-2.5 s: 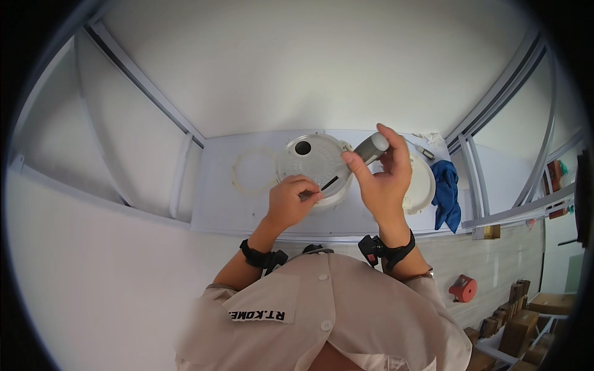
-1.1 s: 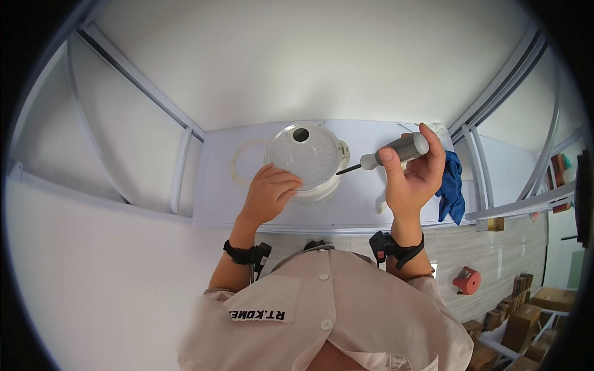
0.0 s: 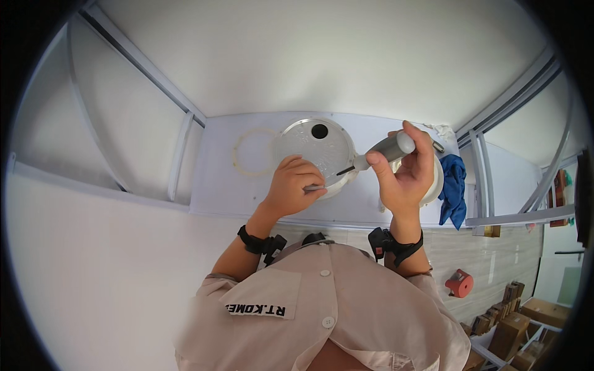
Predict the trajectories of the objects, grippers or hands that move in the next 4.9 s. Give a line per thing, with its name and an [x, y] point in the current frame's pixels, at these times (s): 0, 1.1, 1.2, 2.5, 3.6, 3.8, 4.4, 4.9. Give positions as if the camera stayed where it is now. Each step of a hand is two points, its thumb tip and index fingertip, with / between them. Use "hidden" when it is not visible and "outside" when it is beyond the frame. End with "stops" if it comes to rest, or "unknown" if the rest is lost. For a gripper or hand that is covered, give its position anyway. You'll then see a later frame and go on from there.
gray-handled screwdriver: [381, 154] [344, 170] [344, 169] [338, 173] [334, 170] [333, 175] [339, 176] [345, 175]
right hand: [363, 155]/[399, 123] [330, 178]/[348, 135] [330, 178]/[346, 133] [320, 184]/[328, 150] [337, 177]/[328, 151] [334, 177]/[327, 150] [337, 181]/[335, 155] [333, 181]/[337, 155]

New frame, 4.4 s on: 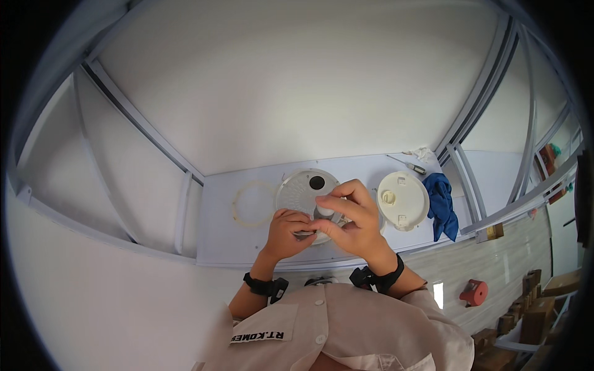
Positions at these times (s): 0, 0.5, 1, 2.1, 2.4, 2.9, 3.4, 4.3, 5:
gray-handled screwdriver: [323, 213] [328, 212] [322, 209] [318, 211] [322, 208] [334, 197] [322, 207] [320, 204] [367, 184]
right hand: [322, 218]/[317, 196] [319, 219]/[319, 197] [321, 217]/[314, 188] [316, 221]/[315, 182] [318, 218]/[319, 175] [330, 206]/[334, 161] [315, 220]/[318, 169] [318, 218]/[317, 173] [361, 188]/[389, 146]

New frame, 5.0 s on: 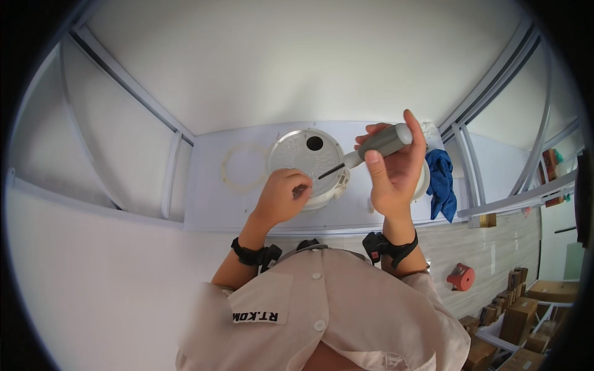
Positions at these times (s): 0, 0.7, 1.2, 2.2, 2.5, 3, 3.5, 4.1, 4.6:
gray-handled screwdriver: [373, 148] [395, 153] [373, 154] [345, 172] [335, 175] [331, 172] [327, 178] [326, 182] [329, 175]
thin metal tweezers: [299, 190] [330, 185] hidden hidden hidden hidden hidden hidden hidden
left hand: [310, 192]/[308, 188] [336, 191]/[336, 174] [312, 196]/[322, 191] [317, 199]/[319, 195] [316, 200]/[319, 196] [317, 203]/[318, 198] [320, 201]/[320, 193] stops
right hand: [366, 152]/[401, 110] [388, 153]/[429, 125] [361, 158]/[399, 124] [324, 181]/[356, 145] [318, 188]/[340, 138] [318, 182]/[329, 146] [325, 185]/[326, 154] [323, 192]/[326, 162] [322, 186]/[329, 157]

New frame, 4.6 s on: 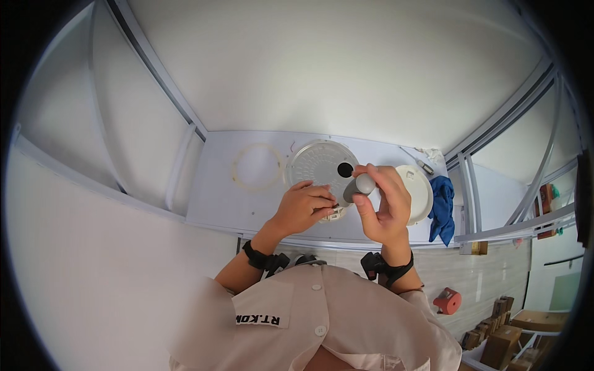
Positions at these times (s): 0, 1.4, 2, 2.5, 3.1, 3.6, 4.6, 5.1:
thin metal tweezers: hidden [301, 197] hidden hidden hidden hidden hidden [322, 208]
left hand: [331, 212]/[332, 204] [308, 195]/[309, 187] [296, 178]/[294, 173] [288, 165]/[291, 164] [293, 164]/[293, 164] [293, 166]/[292, 173] [307, 184]/[320, 186] [329, 212]/[325, 202]
right hand: [347, 199]/[359, 173] [355, 194]/[362, 162] [355, 200]/[358, 173] [360, 196]/[353, 171] [350, 194]/[361, 167] [350, 196]/[363, 167] [356, 190]/[364, 160] [358, 191]/[368, 162]

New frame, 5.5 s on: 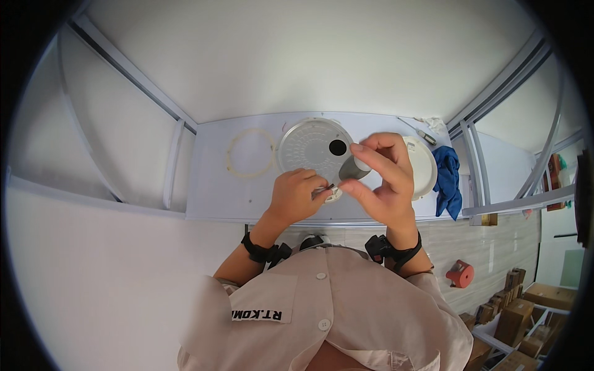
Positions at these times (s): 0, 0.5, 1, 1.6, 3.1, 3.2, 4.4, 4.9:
gray-handled screwdriver: [352, 167] [356, 159] [357, 162] [354, 160] [400, 147] [400, 147] [339, 161] [327, 154]
thin metal tweezers: [319, 191] hidden hidden hidden hidden hidden [305, 185] [305, 184]
left hand: [328, 193]/[322, 188] [326, 193]/[324, 189] [327, 192]/[321, 189] [328, 191]/[322, 187] [332, 192]/[329, 187] [330, 192]/[328, 188] [315, 186]/[311, 181] [316, 186]/[311, 182]
right hand: [353, 173]/[353, 138] [352, 172]/[360, 131] [347, 177]/[362, 132] [354, 171]/[356, 127] [403, 152]/[428, 118] [403, 151]/[427, 118] [325, 174]/[340, 142] [323, 168]/[318, 135]

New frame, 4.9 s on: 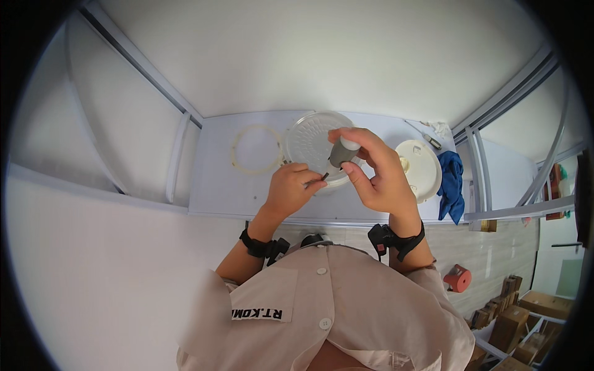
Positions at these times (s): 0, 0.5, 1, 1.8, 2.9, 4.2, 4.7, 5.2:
right hand: [336, 168]/[334, 134] [338, 162]/[340, 131] [338, 159]/[338, 131] [329, 168]/[333, 134] [335, 169]/[336, 136] [345, 152]/[346, 112] [339, 159]/[337, 122] [342, 171]/[338, 129]

